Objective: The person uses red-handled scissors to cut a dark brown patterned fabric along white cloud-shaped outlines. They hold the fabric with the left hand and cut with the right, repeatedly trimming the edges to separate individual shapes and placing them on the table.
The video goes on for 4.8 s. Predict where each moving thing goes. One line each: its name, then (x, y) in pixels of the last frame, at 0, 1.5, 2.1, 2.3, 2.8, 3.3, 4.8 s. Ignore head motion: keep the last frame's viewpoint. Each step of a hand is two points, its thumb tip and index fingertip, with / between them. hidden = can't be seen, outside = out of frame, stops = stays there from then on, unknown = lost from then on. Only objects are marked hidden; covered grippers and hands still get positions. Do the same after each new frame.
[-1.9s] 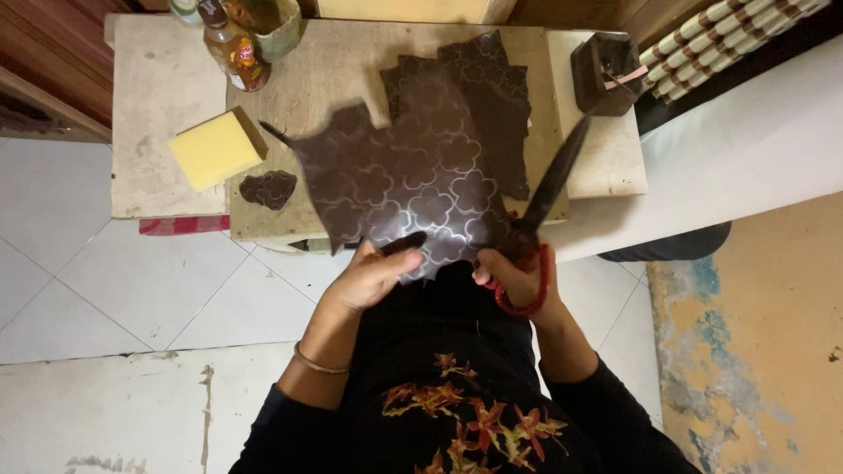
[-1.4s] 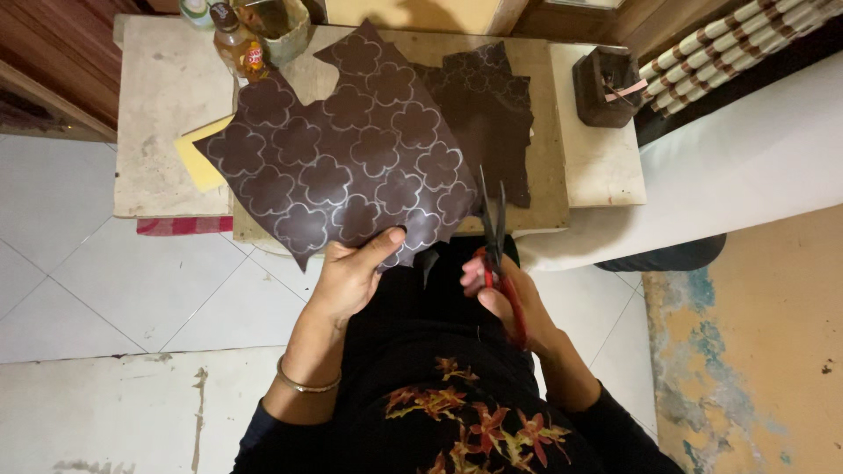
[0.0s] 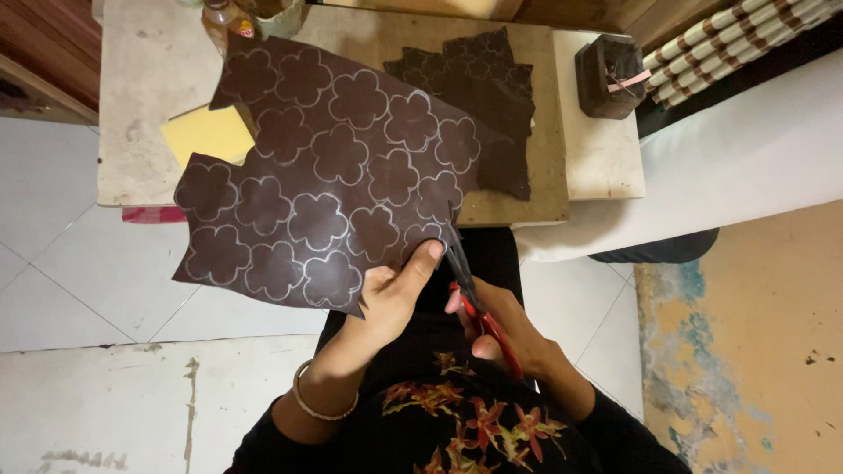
red-handled scissors: (472, 298) (480, 294) (494, 291) (497, 292) (503, 300) (496, 304) (473, 297)
brown fabric sheet with white outlines: (329, 171) (342, 172) (352, 166) (364, 160) (396, 160) (396, 161) (426, 176)
left hand: (432, 247)/(439, 257) (434, 266)/(442, 262) (428, 276)/(438, 270) (433, 277)/(440, 282) (437, 285)/(430, 303) (437, 284)/(436, 299) (443, 257)/(446, 250)
right hand: (489, 351)/(455, 308) (470, 318)/(481, 316) (522, 340)/(499, 308) (525, 343)/(509, 312) (533, 355)/(510, 318) (529, 354)/(493, 322) (486, 348)/(470, 320)

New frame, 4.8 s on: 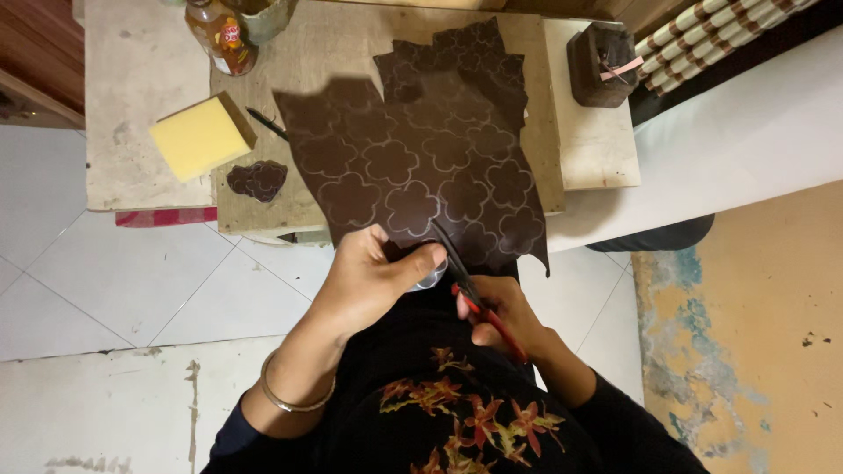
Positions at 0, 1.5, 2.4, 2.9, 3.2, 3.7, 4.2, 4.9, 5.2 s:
red-handled scissors: (470, 291) (519, 296) (511, 302) (509, 306) (508, 306) (499, 303) (483, 287) (472, 267) (474, 267)
brown fabric sheet with white outlines: (419, 171) (460, 193) (473, 198) (490, 186) (493, 186) (503, 184) (487, 181) (471, 175) (467, 182)
left hand: (438, 252)/(442, 244) (427, 239)/(426, 173) (443, 271)/(457, 205) (444, 276)/(464, 210) (444, 279)/(468, 212) (443, 275)/(470, 206) (431, 253)/(455, 185) (425, 231)/(441, 170) (425, 235)/(441, 173)
right hand: (484, 342)/(469, 313) (549, 347)/(527, 319) (559, 351)/(525, 335) (549, 352)/(528, 332) (546, 354)/(530, 333) (533, 347)/(521, 333) (520, 316)/(495, 325) (486, 277)/(483, 303) (500, 272)/(478, 307)

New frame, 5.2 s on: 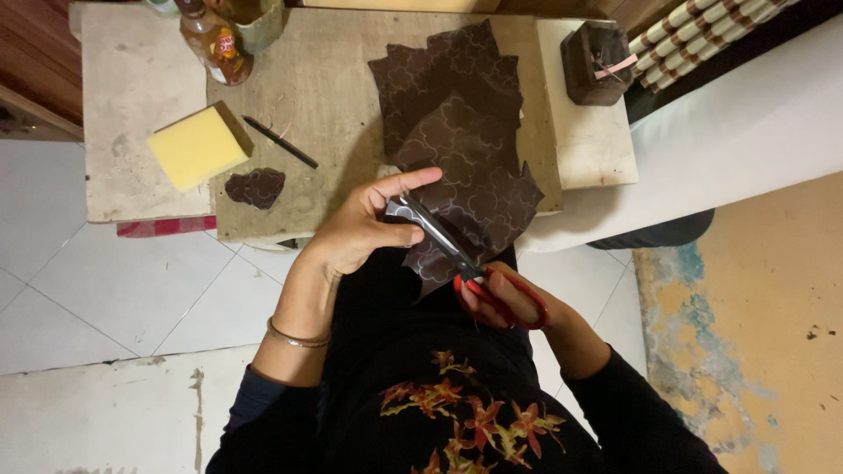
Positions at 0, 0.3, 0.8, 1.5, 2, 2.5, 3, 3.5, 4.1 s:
red-handled scissors: (473, 269) (472, 269) (486, 241) (512, 223) (477, 253) (464, 268) stops
brown fabric sheet with white outlines: (464, 184) (468, 190) (417, 123) stops
small brown flower-shaped cutout: hidden hidden (396, 159) (455, 233) (419, 226) (423, 234) (424, 239) (425, 242) (422, 230)
left hand: (423, 238)/(437, 176) (427, 243)/(441, 177) (419, 164)/(394, 121) (456, 240)/(455, 229) (429, 225)/(423, 215) (433, 231)/(423, 224) (436, 236)/(427, 230) (434, 239)/(426, 234) (430, 236)/(418, 212)
right hand: (499, 273)/(479, 309) (494, 275)/(478, 298) (494, 248)/(480, 273) (471, 246)/(471, 243) (478, 292)/(452, 269) (478, 322)/(447, 287) (495, 323)/(460, 302) (497, 325)/(473, 309) (472, 329)/(446, 286)

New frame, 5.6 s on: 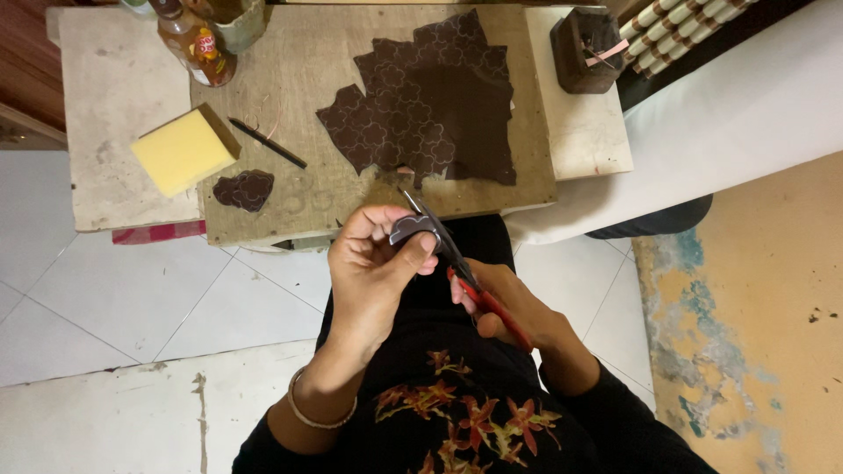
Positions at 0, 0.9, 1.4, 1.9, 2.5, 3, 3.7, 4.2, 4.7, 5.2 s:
red-handled scissors: (464, 270) (460, 268) (460, 268) (479, 247) (512, 229) (474, 250) (468, 262) (468, 264) (466, 264) (479, 249)
small brown flower-shaped cutout: (414, 233) (419, 233) (419, 232) (407, 231) (455, 242) (420, 237) (418, 245) (418, 246) (415, 247) (409, 240)
left hand: (427, 237)/(414, 219) (424, 236)/(415, 229) (425, 234)/(413, 227) (428, 234)/(427, 217) (425, 239)/(436, 230) (425, 236)/(426, 231) (425, 240)/(424, 238) (425, 241)/(425, 242) (425, 243)/(423, 242) (424, 240)/(417, 231)
right hand: (494, 326)/(464, 298) (493, 320)/(460, 307) (489, 317)/(458, 308) (495, 299)/(454, 271) (468, 258)/(460, 246) (473, 290)/(448, 261) (489, 313)/(467, 288) (485, 318)/(461, 286) (494, 309)/(482, 293) (498, 295)/(470, 272)

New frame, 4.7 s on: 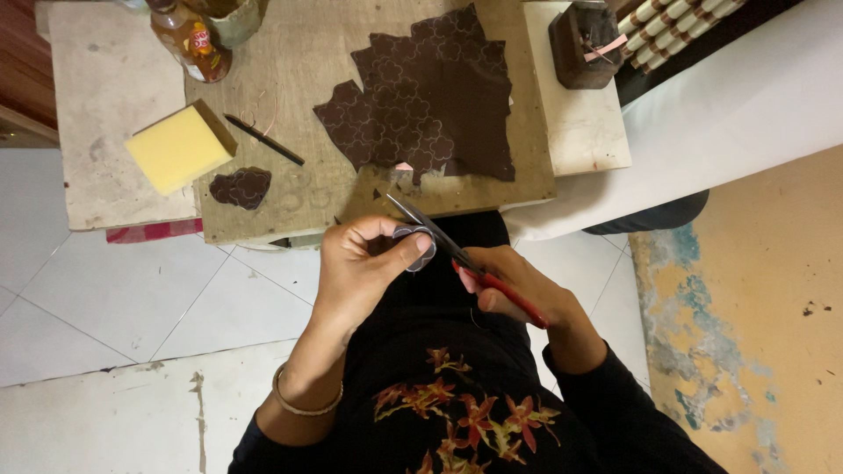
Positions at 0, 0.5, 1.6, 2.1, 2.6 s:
red-handled scissors: (466, 261) (478, 246) (473, 263) stops
right hand: (495, 306)/(482, 290) (499, 292)/(469, 269) (495, 309)/(476, 287) (486, 306)/(470, 292) (496, 307)/(483, 293)

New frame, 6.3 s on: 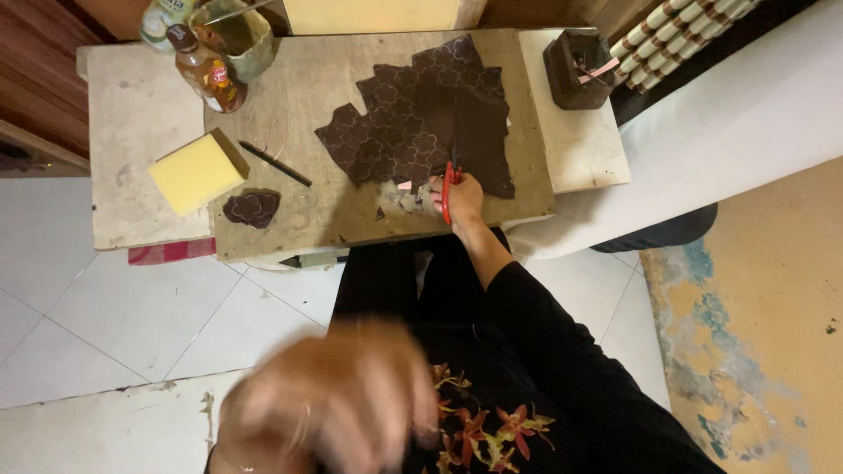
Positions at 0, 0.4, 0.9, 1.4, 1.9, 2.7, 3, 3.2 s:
red-handled scissors: (453, 171) (459, 219) (462, 277) (456, 287) (478, 312) (473, 316) stops
brown fabric sheet with white outlines: (394, 137) (394, 137) (403, 151) (392, 189) (368, 185) (390, 199) stops
left hand: (331, 465)/(393, 469) (359, 178)/(347, 171) (395, 177)/(392, 185) (399, 201)/(399, 202) (399, 248)/(398, 236) (416, 276)/(417, 264) (429, 279)/(423, 262) (427, 283)/(420, 264)
right hand: (419, 159)/(433, 167) (446, 221)/(436, 233) (451, 290)/(442, 297) (450, 307)/(448, 310) (473, 357)/(472, 328) (478, 369)/(471, 337) (491, 372)/(480, 344) (492, 372)/(482, 346)

